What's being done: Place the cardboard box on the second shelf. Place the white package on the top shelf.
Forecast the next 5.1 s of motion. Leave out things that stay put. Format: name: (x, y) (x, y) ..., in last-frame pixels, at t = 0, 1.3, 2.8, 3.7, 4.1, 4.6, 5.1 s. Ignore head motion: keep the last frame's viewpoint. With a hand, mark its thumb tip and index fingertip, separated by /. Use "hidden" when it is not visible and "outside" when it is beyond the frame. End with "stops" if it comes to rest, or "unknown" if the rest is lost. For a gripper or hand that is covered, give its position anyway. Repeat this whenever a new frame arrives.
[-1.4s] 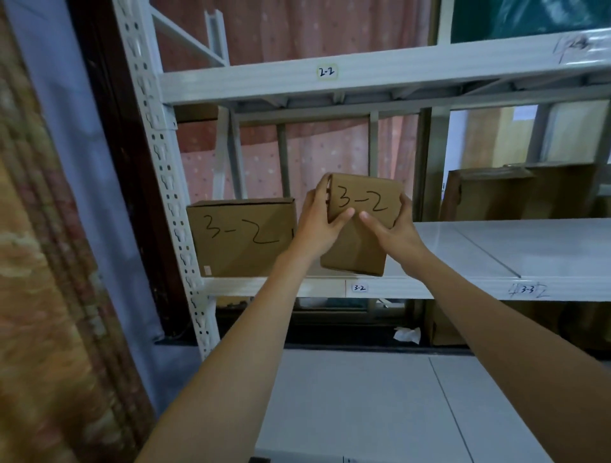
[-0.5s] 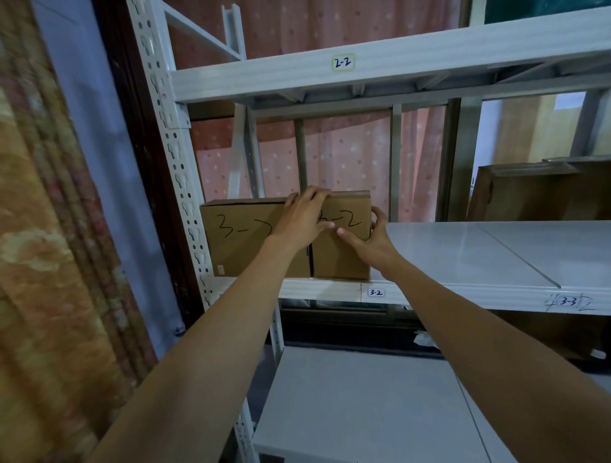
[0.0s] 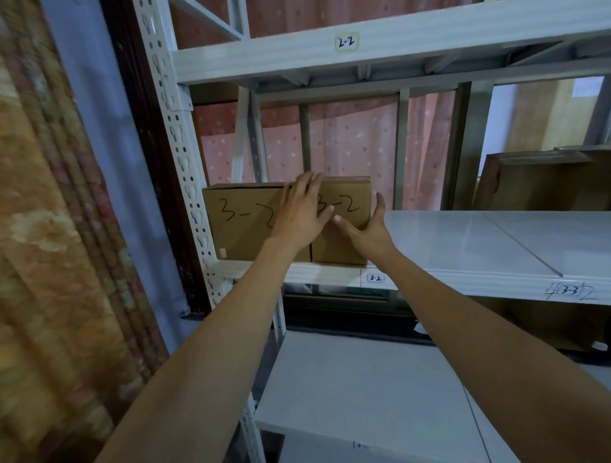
white plastic mailer marked 2-3: hidden outside outside (252, 406) (273, 388) (328, 357) (473, 325)
left hand: (332, 206)/(320, 172) outside outside (251, 386)/(241, 348) (242, 373)/(238, 360) (289, 320)/(286, 319) (417, 277)/(406, 287)
right hand: (333, 212)/(376, 191) outside outside (250, 383)/(241, 360) (328, 335)/(346, 335) (391, 319)/(382, 334) (572, 299)/(546, 307)

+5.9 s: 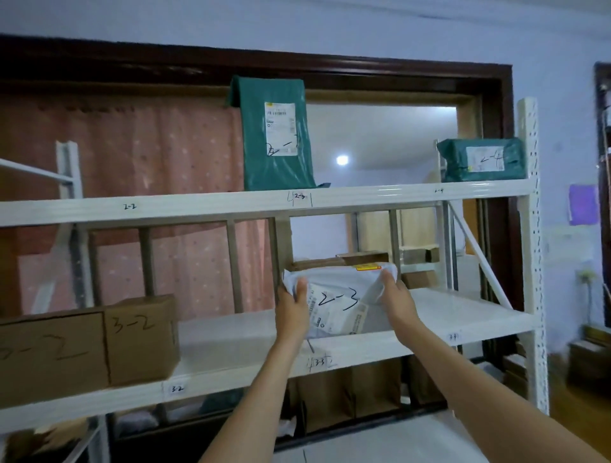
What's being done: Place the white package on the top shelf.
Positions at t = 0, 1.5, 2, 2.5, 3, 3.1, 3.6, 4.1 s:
white plastic mailer marked 2-3: (342, 301) (199, 180) (333, 140) (366, 151) (353, 165) (353, 165) (353, 166) (344, 165)
left hand: (307, 272)/(295, 283) (150, 148)/(149, 178) (301, 113)/(282, 114) (338, 132)/(333, 124) (336, 150)/(329, 136) (337, 151)/(329, 139) (333, 153)/(325, 139) (324, 152)/(315, 130)
right hand: (387, 268)/(380, 283) (244, 158)/(245, 171) (384, 116)/(380, 129) (404, 126)/(398, 143) (389, 147)/(383, 161) (388, 148)/(382, 162) (383, 152)/(382, 166) (377, 139)/(391, 127)

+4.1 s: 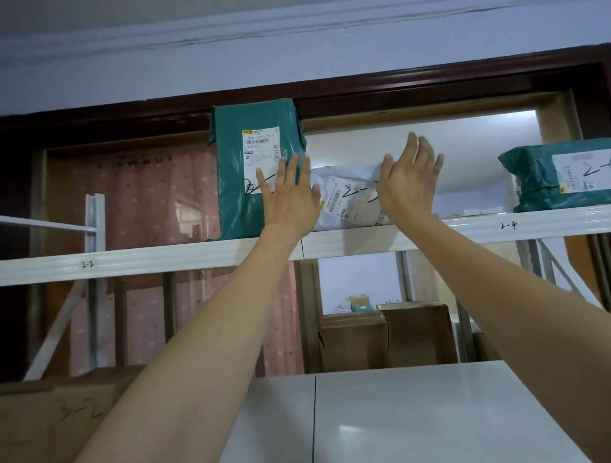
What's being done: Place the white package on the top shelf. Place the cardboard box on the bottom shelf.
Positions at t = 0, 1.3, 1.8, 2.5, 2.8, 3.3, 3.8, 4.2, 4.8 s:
left hand: (314, 183)/(303, 156) outside outside outside outside outside outside outside outside
right hand: (392, 158)/(414, 139) outside outside outside outside outside outside outside outside

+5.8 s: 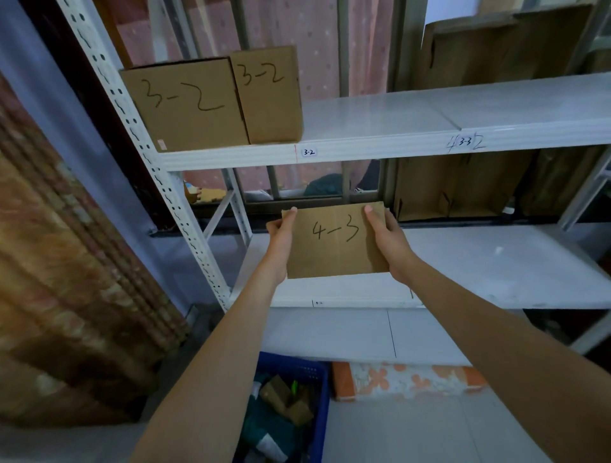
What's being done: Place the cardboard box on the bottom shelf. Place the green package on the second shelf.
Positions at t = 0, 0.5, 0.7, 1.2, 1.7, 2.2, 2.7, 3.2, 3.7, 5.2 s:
cardboard box marked 4-3: (336, 241) (375, 236) (446, 244) outside (604, 231) (487, 227) (444, 244) (419, 257) (419, 263) (414, 271)
left hand: (296, 206)/(294, 220) (338, 200)/(339, 211) (404, 201)/(404, 214) (583, 206)/(569, 222) (556, 195)/(550, 208) (455, 212)/(449, 215) (418, 241)/(412, 234) (391, 261)/(385, 254) (393, 265)/(388, 261) (272, 347)/(257, 347)
right hand: (371, 207)/(375, 209) (412, 208)/(423, 213) (493, 216)/(498, 225) outside outside (515, 209)/(505, 222) (462, 241)/(460, 244) (437, 251)/(440, 251) (435, 263)/(440, 259) (318, 305)/(312, 292)

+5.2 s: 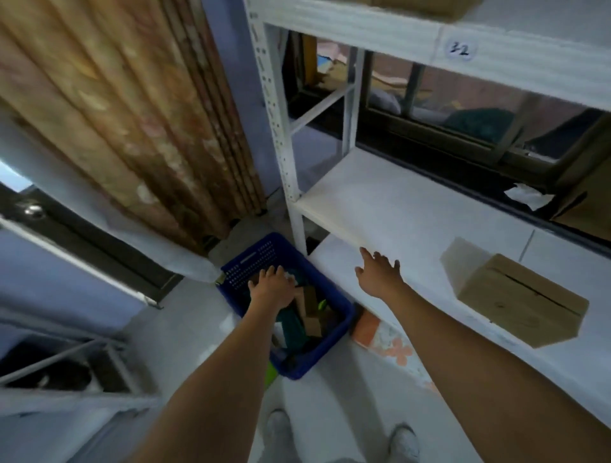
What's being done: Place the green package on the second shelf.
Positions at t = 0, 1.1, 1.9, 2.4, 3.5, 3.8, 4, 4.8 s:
green plastic package marked 3-2: (289, 329) (289, 329) (282, 326) (277, 279) (495, 416) outside outside outside
left hand: (290, 277)/(280, 267) (244, 289)/(240, 287) (277, 312)/(267, 304) (260, 265)/(254, 266) (538, 386)/(530, 361) outside outside unknown
right hand: (358, 267)/(364, 248) (273, 287)/(280, 278) (270, 325)/(288, 309) (269, 275)/(286, 266) (556, 414)/(535, 397) outside outside unknown

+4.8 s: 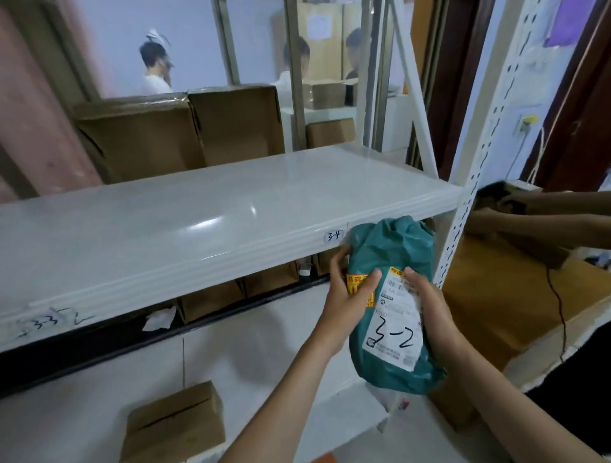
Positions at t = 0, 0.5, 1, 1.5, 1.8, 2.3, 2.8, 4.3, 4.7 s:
green plastic package marked 3-2: (393, 305) (334, 340) outside hidden hidden hidden outside outside outside
left hand: (380, 272)/(354, 249) (315, 316)/(280, 294) outside unknown
right hand: (404, 271)/(387, 279) (335, 309)/(316, 316) outside outside unknown

